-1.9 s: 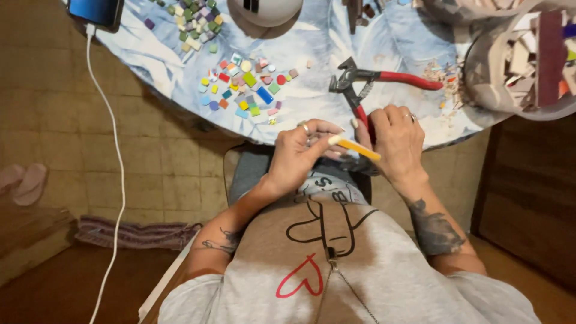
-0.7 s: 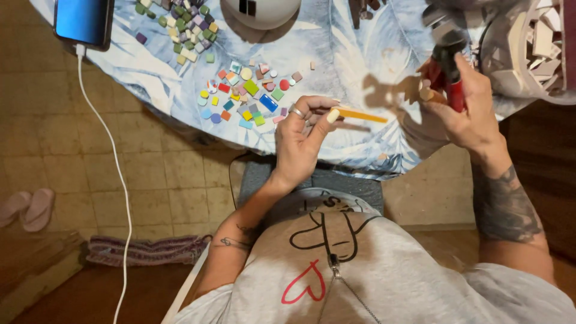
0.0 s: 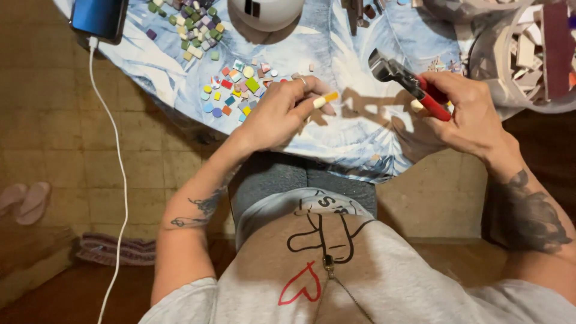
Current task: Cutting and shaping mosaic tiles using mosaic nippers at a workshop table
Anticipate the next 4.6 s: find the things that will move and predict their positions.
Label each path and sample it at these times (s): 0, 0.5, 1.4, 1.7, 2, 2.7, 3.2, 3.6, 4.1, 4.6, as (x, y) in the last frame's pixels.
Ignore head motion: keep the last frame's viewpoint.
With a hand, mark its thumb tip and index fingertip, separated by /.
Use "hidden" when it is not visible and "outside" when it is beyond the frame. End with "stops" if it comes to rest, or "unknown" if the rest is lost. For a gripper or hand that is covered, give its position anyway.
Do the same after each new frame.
red-handled mosaic nippers: (409, 83) (380, 88) (372, 98) (367, 96) (351, 77) (324, 64) (321, 64) (326, 52) (321, 63) (318, 64)
long yellow tile strip: (328, 98) (327, 103) (323, 106) (321, 102) (297, 84) (276, 76) (273, 75) (268, 71) (273, 74) (271, 76)
left hand: (321, 100)/(331, 100) (312, 110)/(319, 121) (308, 111)/(317, 120) (305, 108)/(314, 115) (283, 89)/(291, 86) (257, 85)/(263, 78) (260, 85)/(263, 82) (249, 81)/(256, 80) (258, 84)/(265, 81) (260, 87)/(264, 91)
right hand: (425, 110)/(416, 82) (406, 109)/(394, 80) (408, 114)/(388, 86) (402, 114)/(394, 93) (396, 97)/(392, 77) (367, 78)/(358, 62) (366, 74)/(358, 63) (357, 67)/(354, 48) (361, 76)/(332, 43) (356, 78)/(329, 41)

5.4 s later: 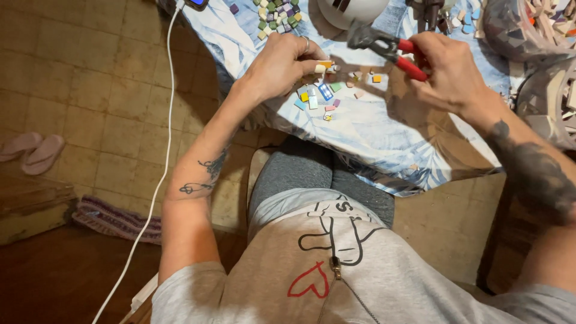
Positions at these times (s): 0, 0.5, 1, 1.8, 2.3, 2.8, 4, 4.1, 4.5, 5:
red-handled mosaic nippers: (389, 49) (464, 148) (469, 144) (461, 50) (441, 38) (443, 37) (445, 35) (443, 37) (445, 45) (419, 131)
long yellow tile strip: (320, 64) (435, 54) outside stops
dark teal tile: hidden hidden hidden hidden hidden hidden hidden outside outside (403, 94)
left hand: (324, 66)/(326, 71) (473, 53)/(464, 61) unknown
right hand: (416, 73)/(412, 56) (437, 146)/(439, 128) (446, 147)/(446, 128) outside outside outside outside outside outside (417, 91)/(419, 90)

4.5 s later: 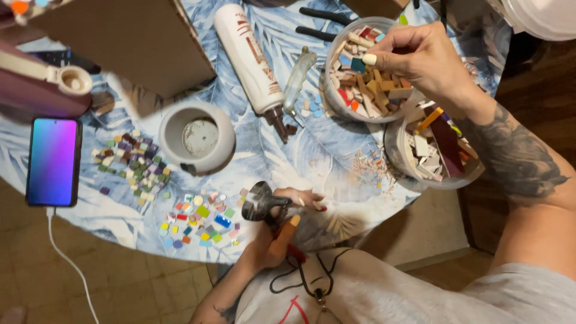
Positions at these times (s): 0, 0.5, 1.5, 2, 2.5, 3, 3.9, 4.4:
red-handled mosaic nippers: (275, 211) (293, 280) (360, 241) (362, 229) (355, 206) (342, 205) (356, 209) (362, 215)
dark teal tile: (358, 65) (290, 201) (270, 213) (260, 220) (300, 216) (301, 215) (310, 228) (324, 233)
left hand: (295, 218)/(307, 205) (306, 305)/(310, 287) (280, 212)/(280, 192) (284, 223)/(291, 218) (293, 219)/(296, 210) (291, 216)/(295, 207) (297, 229)/(302, 229) (317, 232)/(316, 235)
right hand: (362, 60)/(368, 62) (299, 196)/(300, 194) (334, 251)/(335, 226) (336, 244)/(340, 216) (377, 224)/(358, 198) (365, 225)/(347, 194) (385, 228)/(364, 200) (392, 235)/(372, 207)

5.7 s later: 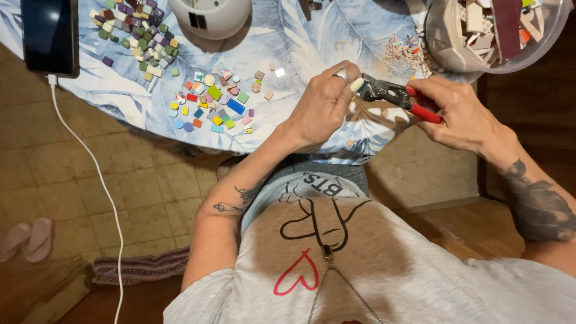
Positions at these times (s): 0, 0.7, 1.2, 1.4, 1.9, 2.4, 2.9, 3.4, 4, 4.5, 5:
red-handled mosaic nippers: (400, 97) (398, 97) (399, 98) (398, 98) (393, 100) (393, 98) (393, 99) (397, 98) (394, 104) (386, 102) (385, 103)
dark teal tile: (362, 89) (361, 91) (360, 90) (359, 91) (352, 94) (350, 95) (348, 96) (351, 96) (346, 104) (345, 96) (344, 89)
left hand: (355, 80)/(350, 95) (352, 84)/(350, 95) (354, 83)/(351, 98) (351, 85)/(351, 94) (343, 88)/(342, 99) (342, 91)/(338, 103) (342, 92)/(339, 104) (342, 91)/(342, 101) (332, 104)/(335, 100) (337, 98)/(341, 106) (337, 91)/(343, 97)
right hand: (422, 117)/(411, 89) (416, 117)/(408, 80) (420, 114)/(412, 101) (416, 116)/(407, 85) (408, 118)/(399, 84) (408, 119)/(397, 84) (415, 121)/(402, 87) (414, 118)/(403, 90) (417, 126)/(398, 91) (397, 128)/(391, 94) (395, 124)/(388, 92)

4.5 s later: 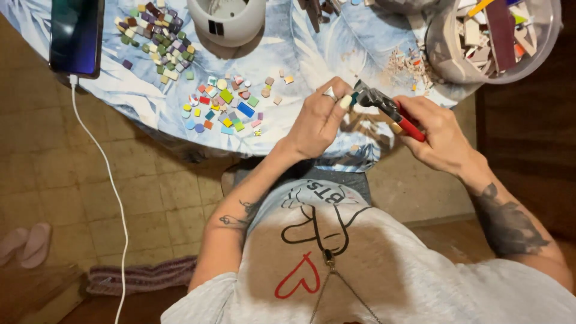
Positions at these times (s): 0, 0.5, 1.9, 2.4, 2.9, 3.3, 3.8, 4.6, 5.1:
red-handled mosaic nippers: (391, 108) (389, 109) (385, 109) (385, 111) (387, 111) (395, 107) (418, 93) (402, 92) (412, 91)
dark teal tile: (353, 97) (353, 91) (347, 91) (347, 94) (350, 95) (340, 101) (331, 91) (335, 90) (325, 89)
left hand: (346, 98)/(349, 108) (346, 92)/(351, 99) (339, 91)/(341, 105) (340, 94)/(336, 111) (343, 94)/(339, 109) (332, 97)/(324, 105) (329, 106)/(330, 86) (327, 102)/(327, 86) (320, 93)/(327, 77)
right hand: (400, 133)/(395, 101) (398, 129)/(393, 99) (398, 128)/(389, 97) (403, 134)/(389, 105) (404, 130)/(391, 103) (407, 132)/(400, 99) (387, 116)/(386, 93) (372, 125)/(376, 97) (382, 124)/(383, 101)

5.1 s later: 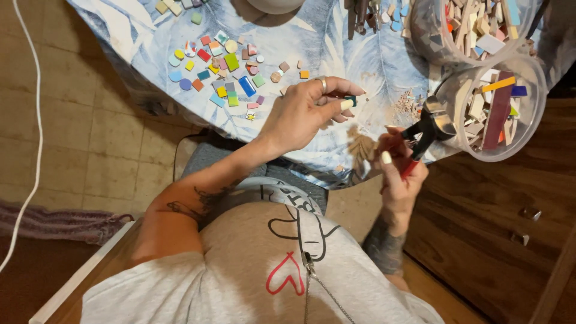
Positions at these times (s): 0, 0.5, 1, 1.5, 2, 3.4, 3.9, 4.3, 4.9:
red-handled mosaic nippers: (419, 137) (395, 136) (392, 136) (389, 137) (395, 138) (394, 142) (395, 141) (393, 140) (390, 142)
dark teal tile: (350, 101) (355, 112) (355, 121) (352, 123) (359, 124) (362, 122) (359, 126) (357, 127) (355, 128)
left hand: (344, 103)/(357, 90) (354, 106)/(357, 104) (354, 112)/(359, 109) (351, 111)/(355, 112) (350, 119)/(347, 123) (354, 117)/(346, 129) (352, 122)/(345, 129) (346, 125)/(343, 128) (343, 125)/(345, 129)
right hand: (380, 155)/(387, 134) (411, 166)/(399, 126) (409, 161)/(397, 123) (402, 159)/(394, 125) (408, 162)/(400, 126) (410, 165)/(398, 133) (411, 168)/(399, 126) (407, 166)/(400, 131) (407, 164)/(395, 139)

